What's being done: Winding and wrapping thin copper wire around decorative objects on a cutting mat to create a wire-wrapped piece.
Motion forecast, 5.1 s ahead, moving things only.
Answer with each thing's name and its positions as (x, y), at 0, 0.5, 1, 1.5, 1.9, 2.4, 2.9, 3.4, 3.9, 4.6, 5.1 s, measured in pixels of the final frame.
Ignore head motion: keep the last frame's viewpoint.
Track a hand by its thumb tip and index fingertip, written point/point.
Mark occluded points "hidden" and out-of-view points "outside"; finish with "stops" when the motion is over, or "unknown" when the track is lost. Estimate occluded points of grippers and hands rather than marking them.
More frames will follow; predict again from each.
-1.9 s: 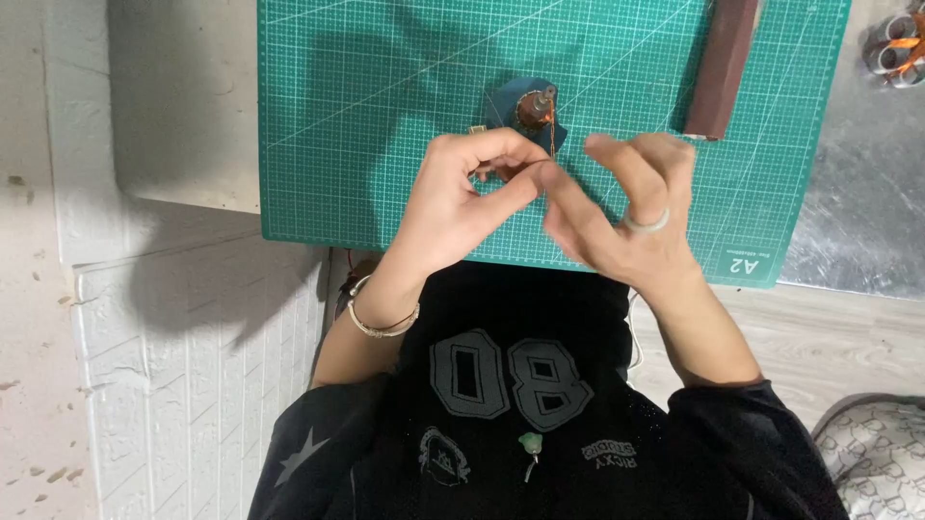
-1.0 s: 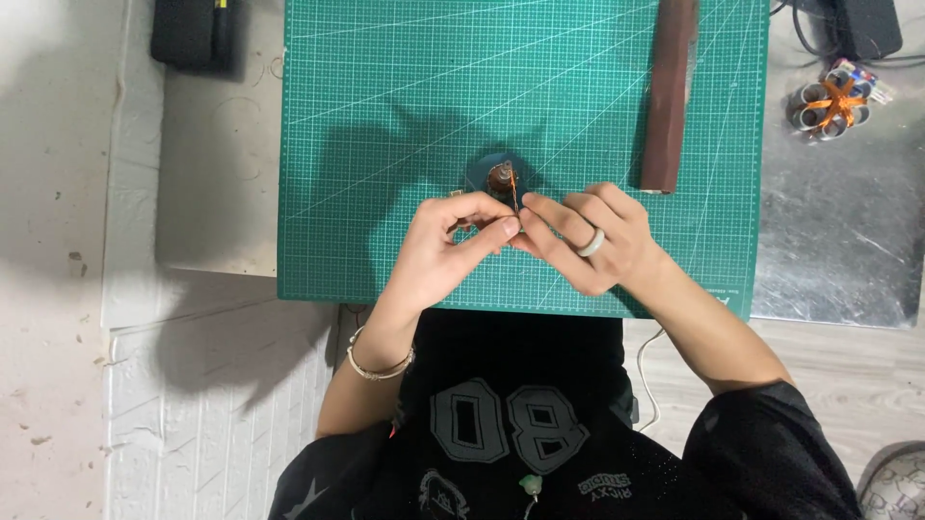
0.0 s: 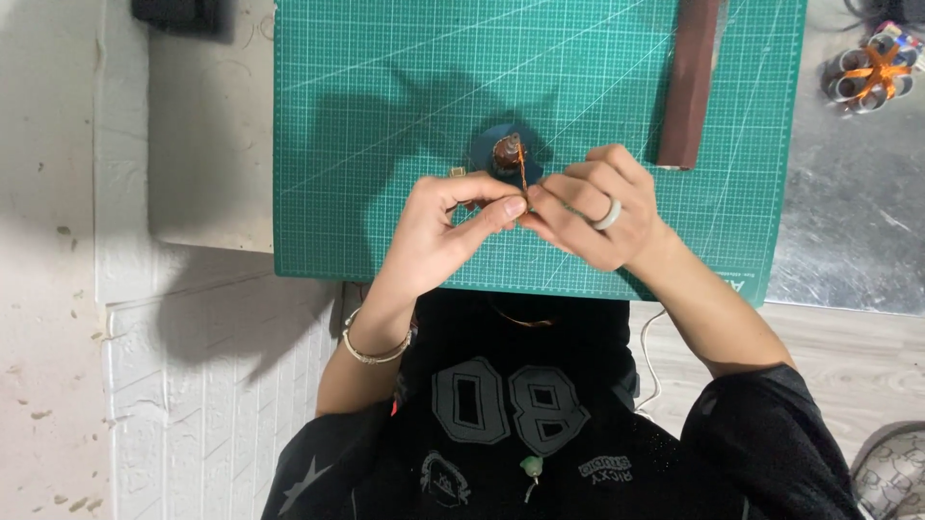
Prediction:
right hand: (524, 212)/(530, 193) (525, 213)/(528, 196) (524, 225)/(538, 200) (522, 252)/(527, 236) (538, 232)/(529, 233) (536, 248)/(524, 250) (625, 213)/(613, 196) (534, 203)/(530, 197) (527, 206)/(526, 200) (524, 211)/(529, 206) (536, 192)/(537, 207)

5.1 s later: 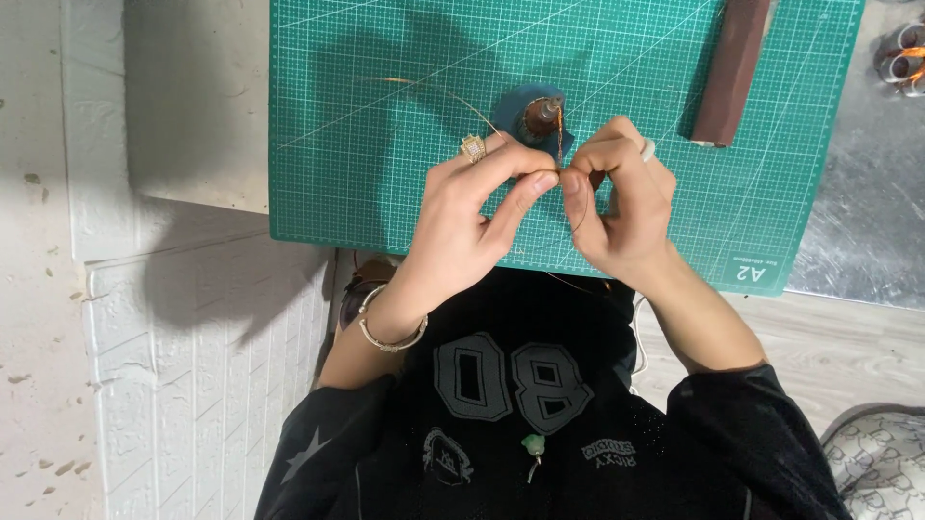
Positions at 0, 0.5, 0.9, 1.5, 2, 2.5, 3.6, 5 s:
left hand: (546, 173)/(565, 178) (544, 177)/(557, 183) (546, 179)/(563, 187) (540, 183)/(555, 189) (539, 184)/(553, 185) (543, 184)/(540, 192) (539, 180)/(540, 178) (536, 314)/(510, 315)
right hand: (571, 164)/(569, 180) (596, 178)/(590, 180) (578, 164)/(576, 190) (575, 151)/(573, 181) (578, 166)/(579, 185) (569, 182)/(568, 177) (586, 168)/(589, 170) (582, 159)/(582, 164)

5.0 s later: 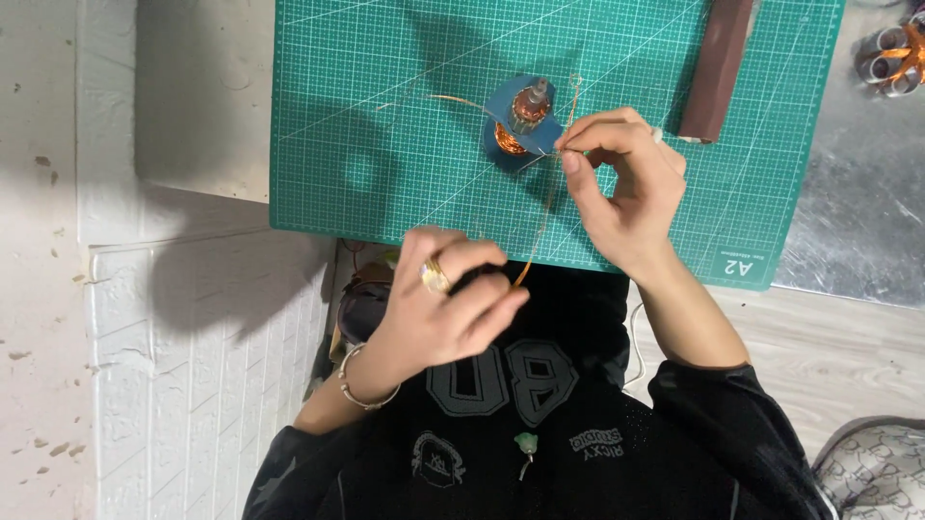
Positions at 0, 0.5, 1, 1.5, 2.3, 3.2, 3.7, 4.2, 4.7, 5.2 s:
thin copper wire: (558, 149) (590, 153) (747, 120) (743, 165) (569, 131) (562, 139) (547, 149) (542, 152) stops
left hand: (525, 294)/(500, 296) (552, 417)/(533, 406) (562, 370)/(559, 362) (502, 346)/(521, 330) (534, 90)/(549, 64) (536, 84)/(546, 83) (509, 161)/(527, 142) (542, 159)/(545, 156) (529, 156)/(531, 168) (527, 163)/(529, 170)
right hand: (569, 144)/(568, 149) (620, 144)/(621, 151) (784, 130)/(788, 125) (779, 162)/(769, 153) (586, 130)/(588, 134) (572, 143)/(578, 146) (557, 151)/(552, 152) (548, 201)/(564, 164) (640, 147)/(631, 159) (792, 153)/(779, 155)

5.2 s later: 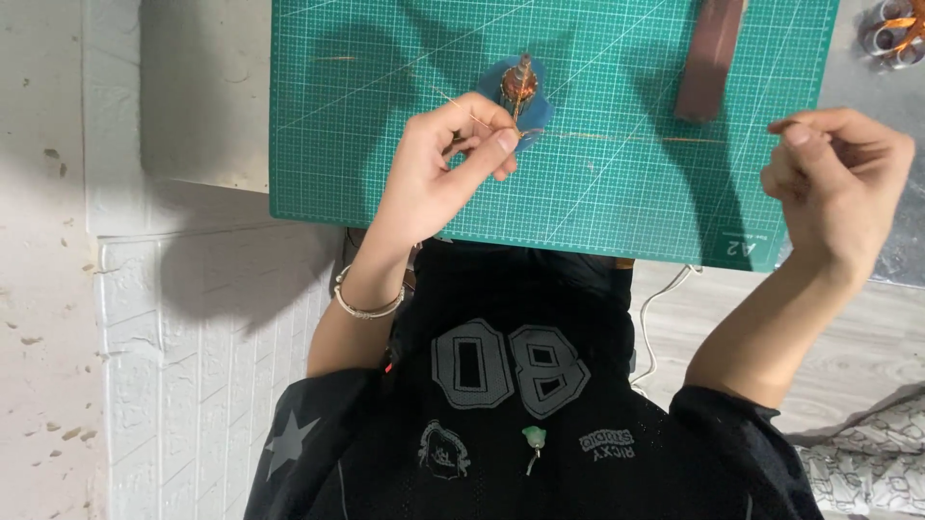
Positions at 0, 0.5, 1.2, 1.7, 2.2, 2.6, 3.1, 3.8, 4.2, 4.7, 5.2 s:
thin copper wire: (532, 133) (526, 128) (523, 127) (528, 138) (511, 119) (516, 122) (518, 126) (519, 130) stops
right hand: (792, 125)/(779, 128) (683, 180)/(665, 179) (522, 131)/(538, 123) (534, 147)/(541, 157) (606, 288)/(609, 297) (666, 338)/(660, 338) (578, 123)/(559, 129) (529, 130)/(537, 127) (531, 138)/(538, 126) (534, 129)/(539, 146) (562, 143)/(566, 140)

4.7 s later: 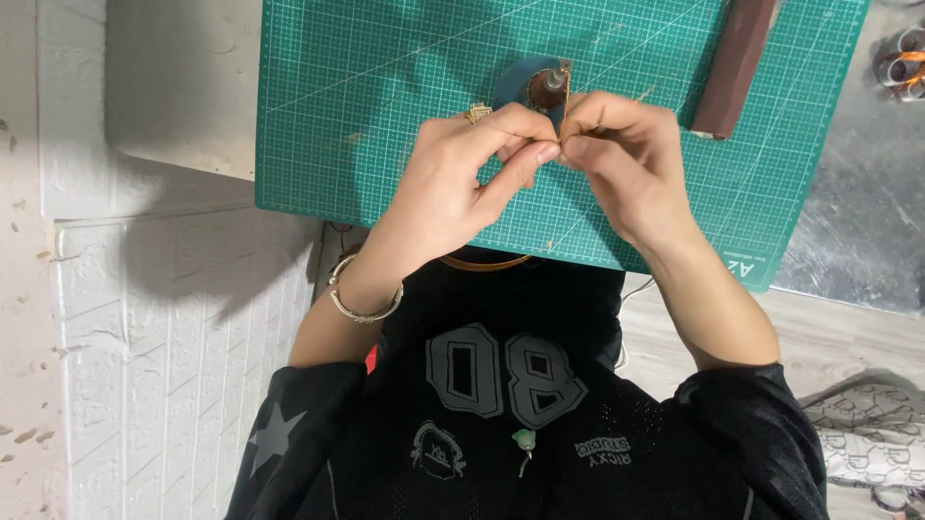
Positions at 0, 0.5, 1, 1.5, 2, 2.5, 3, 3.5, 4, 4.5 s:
right hand: (564, 139)/(568, 157) (590, 155)/(597, 153) (565, 150)/(570, 145) (576, 151)/(574, 153) (561, 150)/(562, 146) (568, 140)/(564, 154) (613, 142)/(590, 135) (576, 139)/(569, 152) (566, 136)/(558, 159) (602, 144)/(569, 145)

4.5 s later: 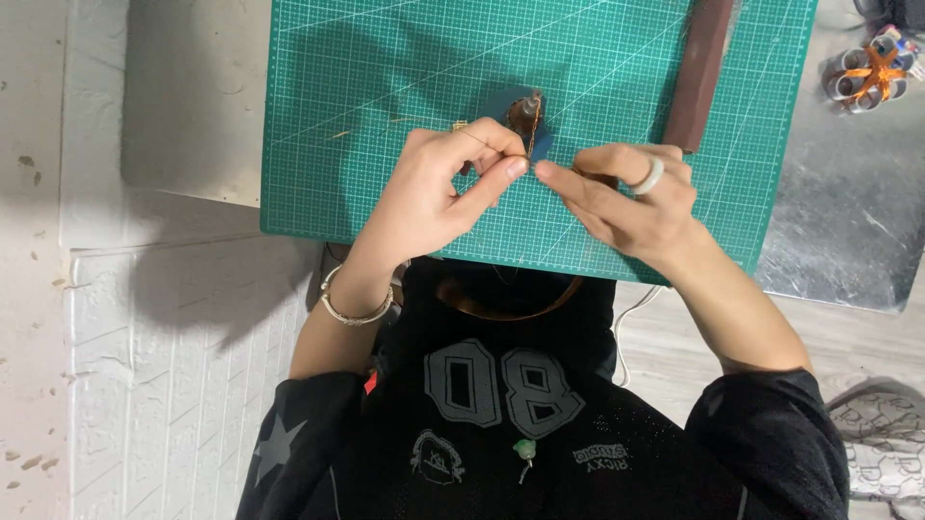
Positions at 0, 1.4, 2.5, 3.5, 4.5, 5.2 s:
thin copper wire: (529, 157) (535, 156) (536, 151) (547, 151) stops
left hand: (517, 163)/(530, 167) (520, 164)/(536, 160) (517, 159)/(532, 163) (530, 167)/(545, 158) (534, 164)/(546, 162) (540, 164)/(547, 162)
right hand: (572, 160)/(543, 161) (575, 172)/(560, 170) (566, 148)/(543, 154) (559, 151)/(544, 154) (557, 153)/(552, 165) (556, 157)/(545, 177)

